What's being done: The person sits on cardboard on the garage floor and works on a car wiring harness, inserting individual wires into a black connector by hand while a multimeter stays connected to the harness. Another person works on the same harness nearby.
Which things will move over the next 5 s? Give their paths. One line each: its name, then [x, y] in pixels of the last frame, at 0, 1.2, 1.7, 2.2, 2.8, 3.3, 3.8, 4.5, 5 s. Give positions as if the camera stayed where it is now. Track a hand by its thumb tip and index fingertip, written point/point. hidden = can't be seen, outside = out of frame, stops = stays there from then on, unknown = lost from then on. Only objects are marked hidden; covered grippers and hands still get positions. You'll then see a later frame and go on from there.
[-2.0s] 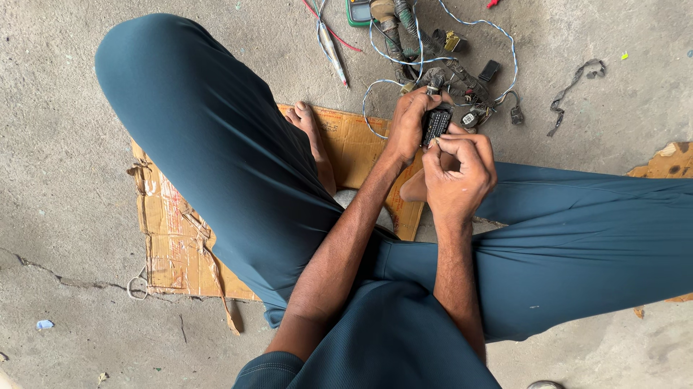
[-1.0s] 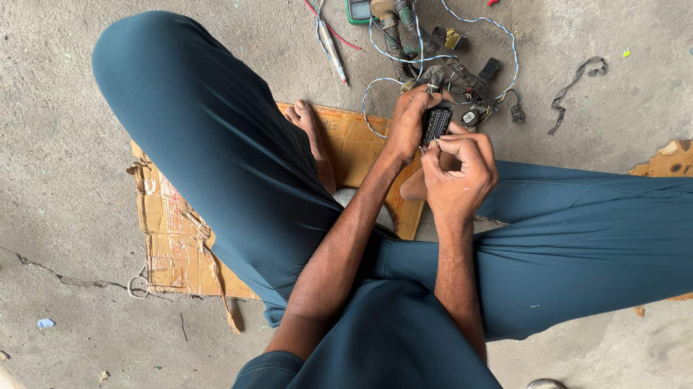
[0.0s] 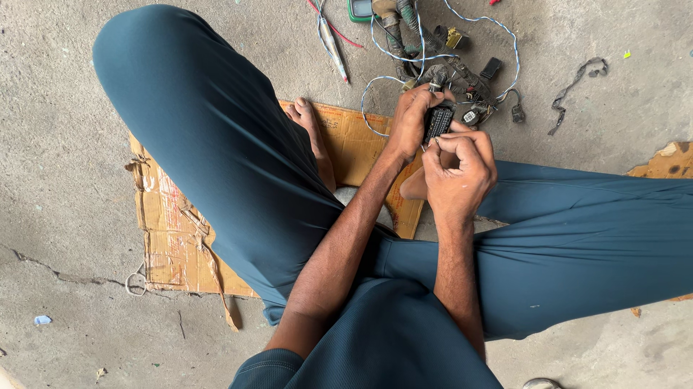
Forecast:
right hand: [431, 144]/[441, 148] [429, 151]/[439, 153] [430, 150]/[439, 152] [429, 146]/[438, 150] [441, 134]/[450, 136] [448, 128]/[454, 131] [448, 129]/[453, 130] [442, 134]/[449, 133] [442, 131]/[447, 130]

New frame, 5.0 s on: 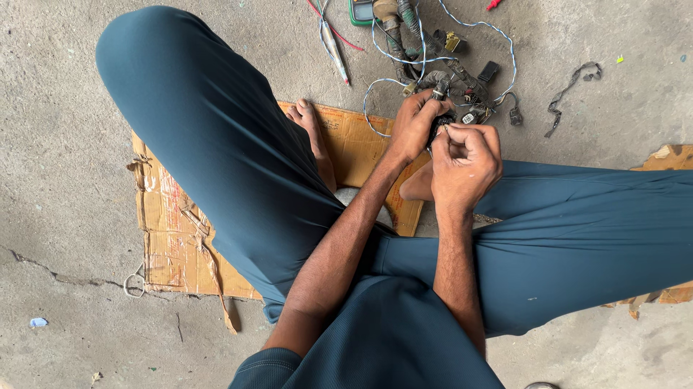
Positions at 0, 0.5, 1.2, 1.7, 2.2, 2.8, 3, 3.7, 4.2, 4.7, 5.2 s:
right hand: [442, 131]/[446, 131] [440, 136]/[447, 135] [441, 134]/[447, 133] [440, 136]/[446, 135] [438, 139]/[444, 139] [436, 141]/[442, 142] [440, 137]/[446, 136] [435, 141]/[442, 141] stops

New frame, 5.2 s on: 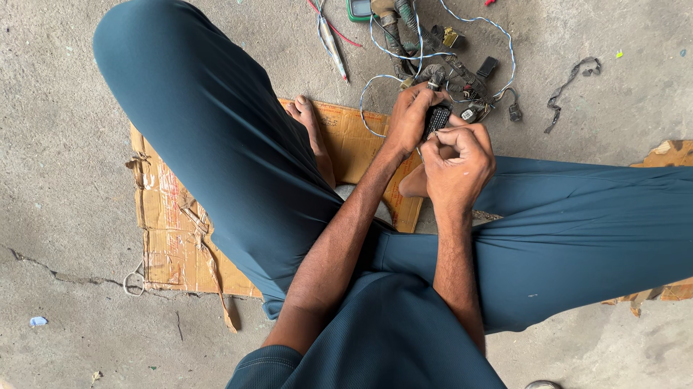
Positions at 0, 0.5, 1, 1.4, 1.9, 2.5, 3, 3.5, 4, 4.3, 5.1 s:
right hand: [432, 139]/[438, 139] [432, 135]/[440, 134] [429, 140]/[436, 140] [429, 140]/[436, 139] [428, 139]/[436, 139] [425, 144]/[434, 141] [427, 141]/[436, 139] [425, 144]/[434, 143] [428, 140]/[436, 139] [423, 144]/[431, 141] [418, 143]/[428, 145]

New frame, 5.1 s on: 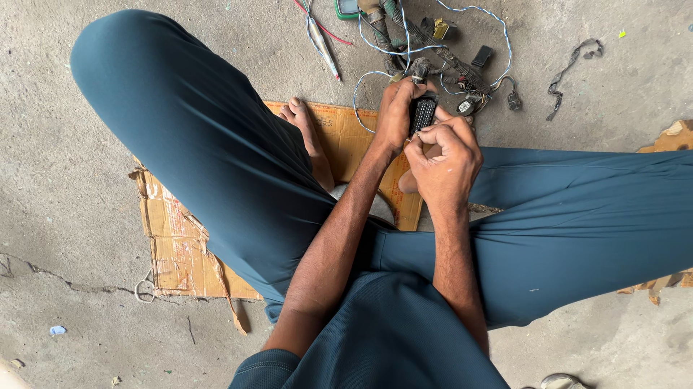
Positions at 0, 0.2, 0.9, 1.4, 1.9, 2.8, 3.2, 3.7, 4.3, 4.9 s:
black multi-pin connector: [422, 115] [423, 114] [425, 114] [424, 113] [424, 110] [402, 97] [403, 107] [419, 104] [433, 109] [419, 113]
blue and white twisted wire: [355, 91] [355, 91] [355, 91] [356, 91] [355, 91] [348, 93] [349, 99] [350, 103] [351, 106] [345, 102]
left hand: [418, 85]/[429, 95] [417, 86]/[429, 96] [418, 86]/[429, 97] [417, 83]/[427, 96] [415, 82]/[430, 93] [392, 62]/[408, 68] [390, 76]/[409, 84] [408, 73]/[420, 82] [424, 77]/[434, 88] [414, 86]/[424, 98]
right hand: [416, 139]/[426, 140] [417, 141]/[425, 141] [418, 139]/[426, 140] [417, 143]/[426, 143] [418, 136]/[425, 137] [399, 112]/[406, 96] [407, 113]/[409, 103] [422, 110]/[426, 101] [435, 121]/[438, 107] [424, 128]/[426, 114]

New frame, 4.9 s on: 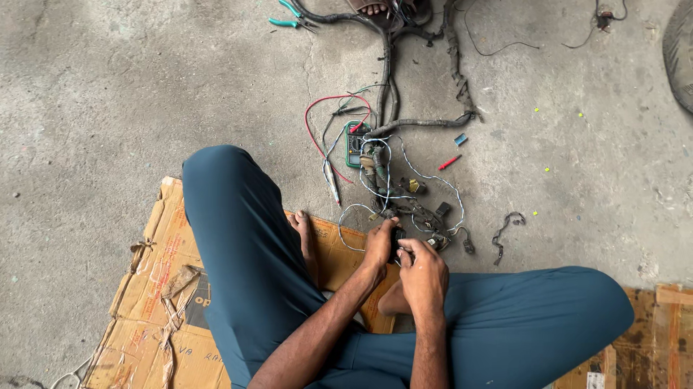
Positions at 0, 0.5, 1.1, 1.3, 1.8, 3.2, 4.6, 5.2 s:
black multi-pin connector: [396, 241] [394, 242] [394, 241] [391, 240] [398, 249] hidden [340, 261] [340, 261]
blue and white twisted wire: [340, 219] [339, 218] [339, 218] [338, 217] [336, 214] [395, 254] [407, 260] [428, 278]
left hand: [394, 219]/[401, 230] [390, 220]/[398, 231] [390, 216]/[396, 228] [388, 218]/[393, 227] [401, 232]/[404, 234] [394, 244]/[393, 246] [390, 240]/[386, 235] [421, 248]/[409, 222]
right hand: [401, 251]/[403, 241] [397, 253]/[399, 243] [404, 241]/[408, 234] [414, 240]/[420, 231] [410, 234]/[415, 228] [403, 248]/[408, 245] [418, 264]/[423, 257] [451, 265]/[454, 258]

